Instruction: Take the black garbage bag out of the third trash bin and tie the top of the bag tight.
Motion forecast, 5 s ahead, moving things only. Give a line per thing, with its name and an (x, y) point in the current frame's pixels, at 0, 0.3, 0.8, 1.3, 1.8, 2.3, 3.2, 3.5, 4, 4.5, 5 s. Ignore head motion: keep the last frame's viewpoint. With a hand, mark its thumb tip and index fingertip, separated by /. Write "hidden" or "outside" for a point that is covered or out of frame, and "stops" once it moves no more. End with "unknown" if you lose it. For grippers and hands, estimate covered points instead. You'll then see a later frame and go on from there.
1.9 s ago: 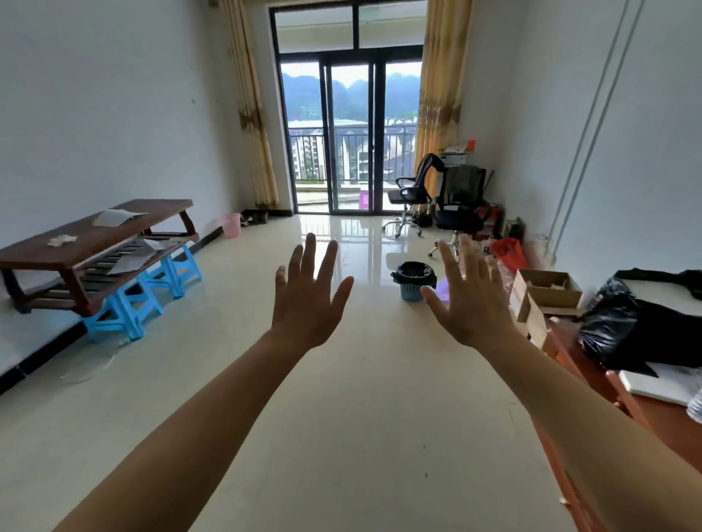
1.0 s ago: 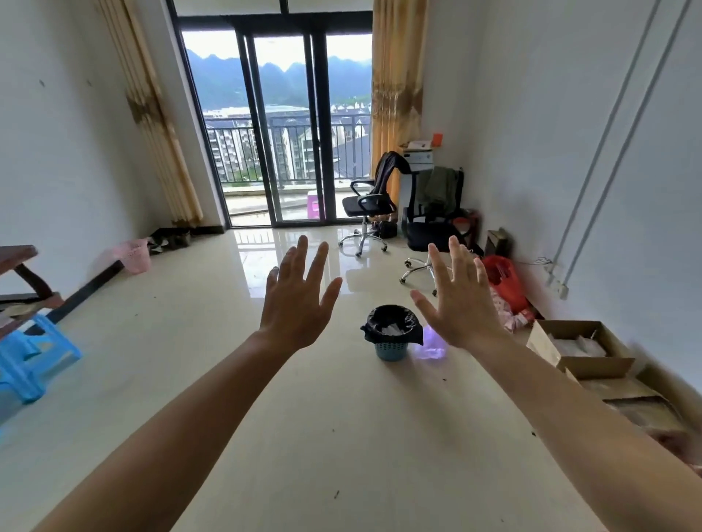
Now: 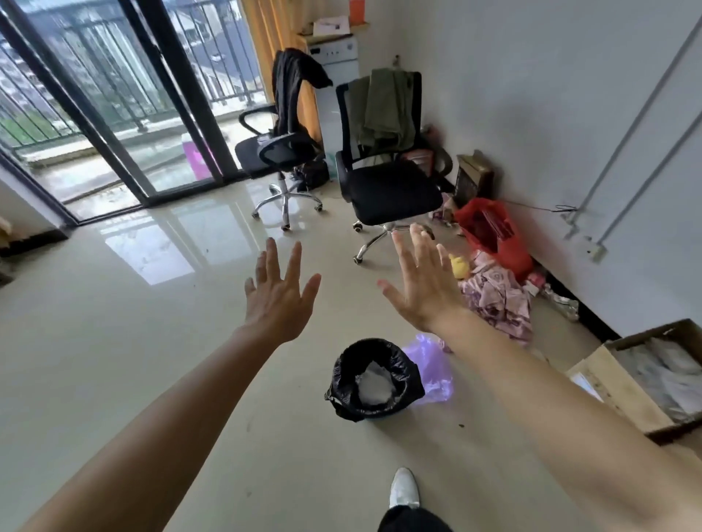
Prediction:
black garbage bag: (374, 380) (374, 380) (374, 380) (373, 370) (369, 362) (373, 358) (356, 345) (313, 328) (231, 335) (239, 402) (253, 413)
left hand: (316, 273)/(295, 240) (322, 277)/(308, 261) (328, 368)/(314, 367) (333, 370)/(337, 377) (339, 349)/(338, 354) (345, 346)/(347, 341) (317, 331)/(315, 320) (263, 305)/(258, 296) (172, 330)/(166, 323) (207, 398)/(200, 393) (239, 455)/(205, 433)
right hand: (382, 278)/(400, 231) (374, 274)/(388, 246) (399, 361)/(417, 364) (404, 383)/(402, 389) (395, 378)/(398, 386) (407, 375)/(408, 376) (401, 340)/(403, 342) (354, 303)/(358, 304) (278, 305)/(284, 304) (267, 381)/(270, 378) (272, 419)/(310, 396)

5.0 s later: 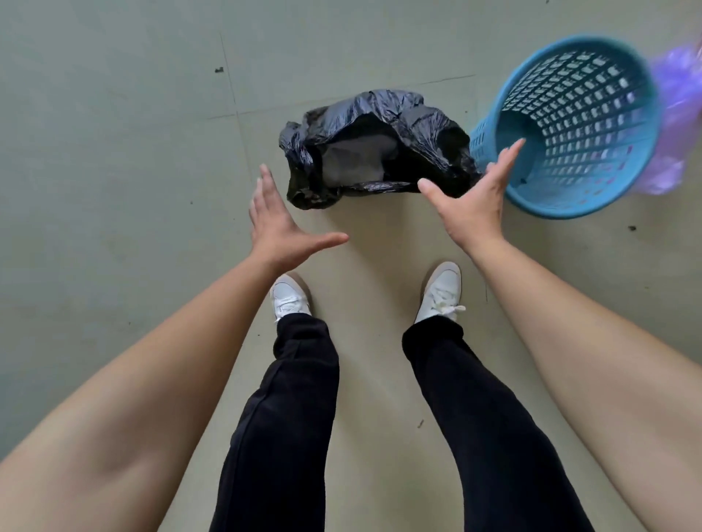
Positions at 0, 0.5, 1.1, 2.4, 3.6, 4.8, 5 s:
black garbage bag: (373, 150) (376, 127) (349, 82) (381, 106) (402, 118) (380, 114) (379, 118)
left hand: (345, 232)/(260, 166) (373, 152)/(295, 107) outside (363, 67)/(365, 23) (351, 43)/(346, 46) (353, 16)/(370, 39) (357, 23)/(378, 44)
right hand: (423, 178)/(517, 146) (401, 151)/(470, 120) (366, 26)/outside (392, 34)/(391, 16) (395, 73)/(409, 78) (379, 79)/(392, 72) (387, 45)/outside

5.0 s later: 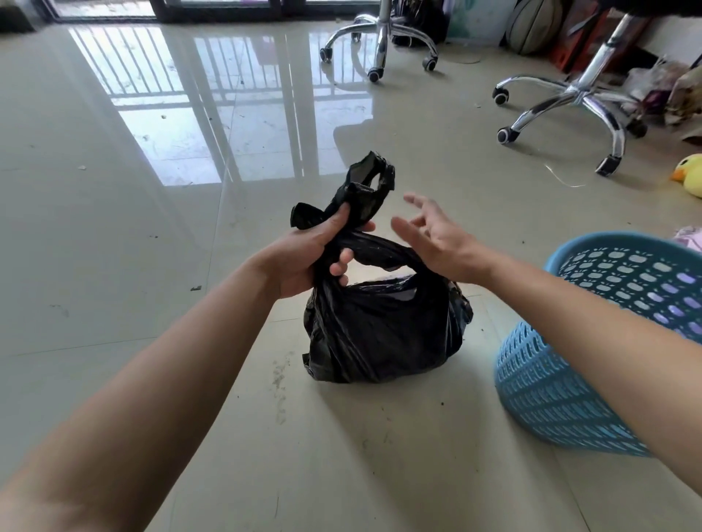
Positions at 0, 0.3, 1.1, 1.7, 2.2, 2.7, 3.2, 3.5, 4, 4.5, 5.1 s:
black garbage bag: (382, 318) (379, 313) (350, 306) (352, 295) (360, 288) (357, 321) (371, 320) (369, 306) (365, 310) (352, 317) (356, 339)
left hand: (351, 206)/(377, 232) (351, 197)/(375, 214) (355, 224)/(365, 219) (292, 205)/(297, 200) (274, 188)/(304, 203) (197, 266)/(242, 277) (327, 277)/(319, 287) (335, 267)/(334, 276) (293, 269)/(306, 280) (269, 248)/(285, 260) (326, 264)/(314, 256)
right hand: (389, 220)/(397, 198) (410, 170)/(402, 167) (378, 242)/(365, 219) (357, 272)/(357, 275) (395, 191)/(384, 199) (446, 231)/(452, 248) (436, 271)/(461, 318) (424, 271)/(443, 278) (389, 262)/(423, 276) (369, 235)/(363, 248) (358, 292)/(352, 287)

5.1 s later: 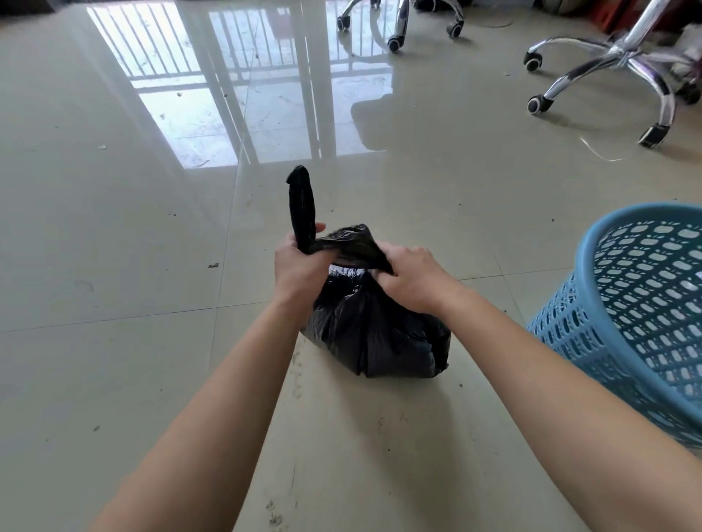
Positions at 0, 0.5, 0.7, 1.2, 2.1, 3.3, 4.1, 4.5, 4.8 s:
black garbage bag: (373, 316) (373, 315) (378, 315) (377, 326) (384, 327) (367, 292) (375, 323) (382, 318) (384, 314)
left hand: (342, 238)/(329, 230) (350, 255)/(333, 248) (337, 259)/(329, 239) (353, 279)/(354, 264) (360, 249)/(378, 265) (346, 251)/(310, 252) (342, 261)/(319, 256) (335, 254)/(330, 243) (344, 262)/(352, 252)
right hand: (375, 268)/(369, 263) (387, 261)/(383, 268) (389, 243)/(392, 267) (381, 263)/(394, 286) (386, 222)/(383, 216) (408, 236)/(408, 246) (371, 273)/(367, 263) (370, 279)/(370, 263) (377, 289)/(373, 264)

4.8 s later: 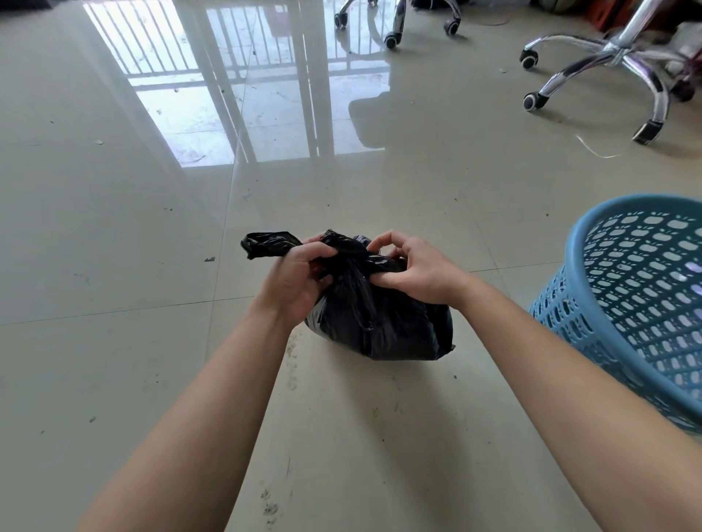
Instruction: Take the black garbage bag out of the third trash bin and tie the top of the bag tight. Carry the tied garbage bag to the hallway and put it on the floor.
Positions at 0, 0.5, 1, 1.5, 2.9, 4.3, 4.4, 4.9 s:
black garbage bag: (378, 304) (370, 315) (371, 319) (374, 316) hidden hidden hidden hidden
left hand: (338, 252)/(346, 242) (342, 263)/(330, 248) (348, 271)/(339, 255) (325, 272)/(319, 270) unknown
right hand: (371, 279)/(367, 255) (375, 279)/(373, 272) (376, 267)/(362, 254) (412, 278)/(414, 272) unknown

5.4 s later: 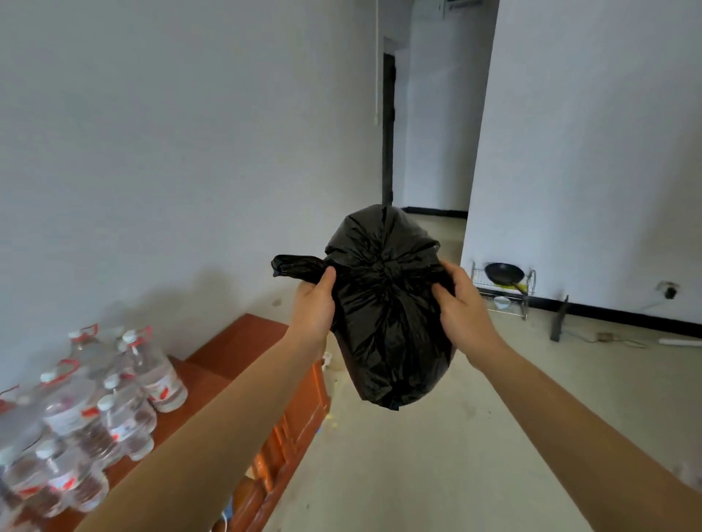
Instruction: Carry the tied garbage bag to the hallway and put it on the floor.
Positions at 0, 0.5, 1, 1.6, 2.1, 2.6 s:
black garbage bag: (388, 305) (372, 209) (383, 159) (393, 148) (384, 144) (387, 173)
left hand: (332, 266)/(346, 269) (342, 193)/(347, 195) (366, 152)/(366, 152) (381, 146)/(380, 145) (375, 144)/(373, 142) (378, 171)/(378, 172)
right hand: (435, 282)/(430, 259) (398, 196)/(395, 185) (403, 153)/(398, 146) (407, 143)/(411, 141) (395, 141)/(393, 140) (395, 171)/(394, 172)

